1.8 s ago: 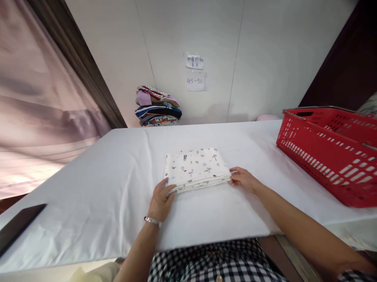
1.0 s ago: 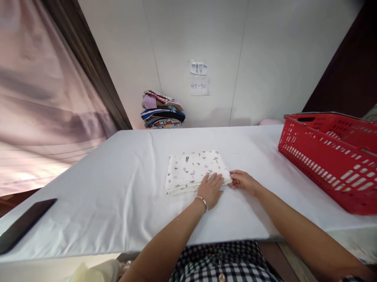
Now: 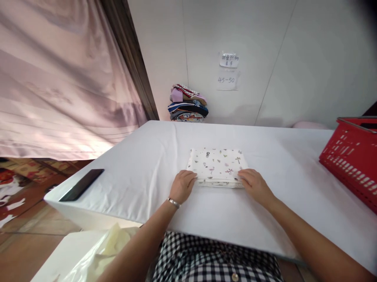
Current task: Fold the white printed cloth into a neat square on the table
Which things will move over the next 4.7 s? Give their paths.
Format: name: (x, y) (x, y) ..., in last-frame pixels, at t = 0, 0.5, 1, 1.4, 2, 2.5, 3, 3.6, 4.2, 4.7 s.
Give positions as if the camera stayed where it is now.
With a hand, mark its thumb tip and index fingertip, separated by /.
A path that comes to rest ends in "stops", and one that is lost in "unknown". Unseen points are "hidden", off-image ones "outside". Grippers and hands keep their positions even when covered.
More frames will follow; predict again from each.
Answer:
left hand: (195, 179)/(198, 177) (197, 175)/(198, 178) (196, 180)/(196, 182) (196, 183)/(197, 185) (198, 187)/(198, 182) (197, 183)/(195, 183) (194, 177)/(192, 180) (194, 180)/(196, 182) (204, 183)/(204, 181) (214, 181)/(213, 178)
right hand: (243, 179)/(237, 178) (233, 177)/(230, 182) (236, 182)/(231, 182) (235, 182)/(231, 182) (235, 183)/(232, 183) (235, 182)/(232, 182) (235, 183)/(231, 183) (232, 183)/(228, 181) (229, 185)/(226, 181) (227, 181)/(223, 182)

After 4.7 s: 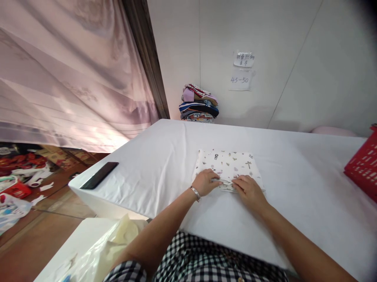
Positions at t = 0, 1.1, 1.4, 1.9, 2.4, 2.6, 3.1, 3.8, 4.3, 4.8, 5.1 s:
left hand: (222, 183)/(220, 180) (219, 184)/(219, 186) (217, 184)/(218, 185) (197, 182)/(198, 182) (193, 183)/(193, 183) (193, 182)/(193, 183) (191, 186)/(193, 187) (192, 184)/(195, 184) stops
right hand: (235, 184)/(231, 185) (235, 187)/(232, 186) (237, 186)/(231, 186) (237, 188)/(233, 187) (215, 187)/(212, 185) (201, 187)/(199, 184) (200, 184)/(198, 185) (204, 186)/(198, 185) (203, 185)/(199, 183) (202, 184)/(197, 182) (201, 184)/(195, 182)

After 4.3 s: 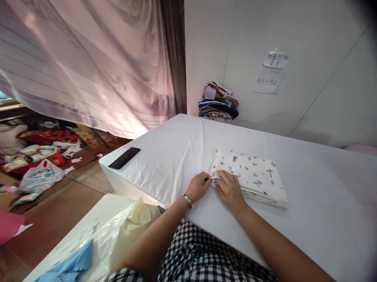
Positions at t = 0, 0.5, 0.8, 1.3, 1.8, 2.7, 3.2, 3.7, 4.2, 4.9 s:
left hand: (209, 181)/(211, 181) (210, 182)/(211, 182) (210, 182)/(210, 182) (208, 183)/(210, 180) (211, 187)/(212, 183) (212, 184)/(213, 181) (210, 184)/(216, 177) (209, 185)/(217, 183) (225, 183)/(226, 183) (224, 187)/(222, 189)
right hand: (220, 184)/(215, 181) (219, 183)/(213, 180) (218, 183)/(212, 179) (218, 184)/(214, 185) (217, 184)/(211, 182) (225, 185)/(219, 181) (254, 192)/(244, 186) (278, 202)/(270, 196) (262, 192)/(255, 192) (258, 194)/(254, 196)

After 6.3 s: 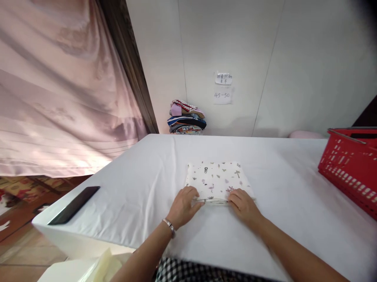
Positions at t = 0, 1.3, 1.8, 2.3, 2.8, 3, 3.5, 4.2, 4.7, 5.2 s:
left hand: (201, 201)/(199, 197) (208, 189)/(206, 179) (207, 184)/(204, 177) unknown
right hand: (231, 199)/(229, 203) (224, 186)/(222, 176) (230, 176)/(230, 169) (224, 171)/(225, 164) (221, 173)/(223, 165) (221, 173)/(223, 165) (226, 178)/(222, 177) (223, 196)/(220, 199) (222, 200)/(218, 200) (221, 198)/(217, 198)

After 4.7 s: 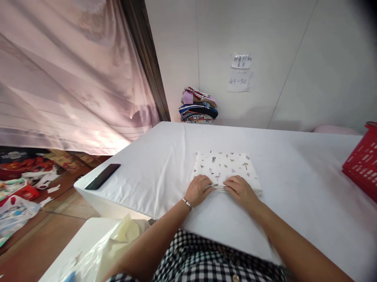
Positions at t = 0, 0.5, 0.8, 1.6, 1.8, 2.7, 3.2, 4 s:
left hand: (214, 188)/(212, 186) (216, 188)/(215, 185) (215, 185)/(215, 183) (214, 183)/(214, 184) (209, 183)/(209, 184) (195, 183)/(196, 185) (196, 186)/(196, 182) (193, 183)/(192, 184)
right hand: (226, 187)/(223, 186) (225, 185)/(221, 184) (224, 185)/(221, 183) (219, 184)/(216, 183) (216, 183)/(213, 184) (203, 182)/(202, 183) stops

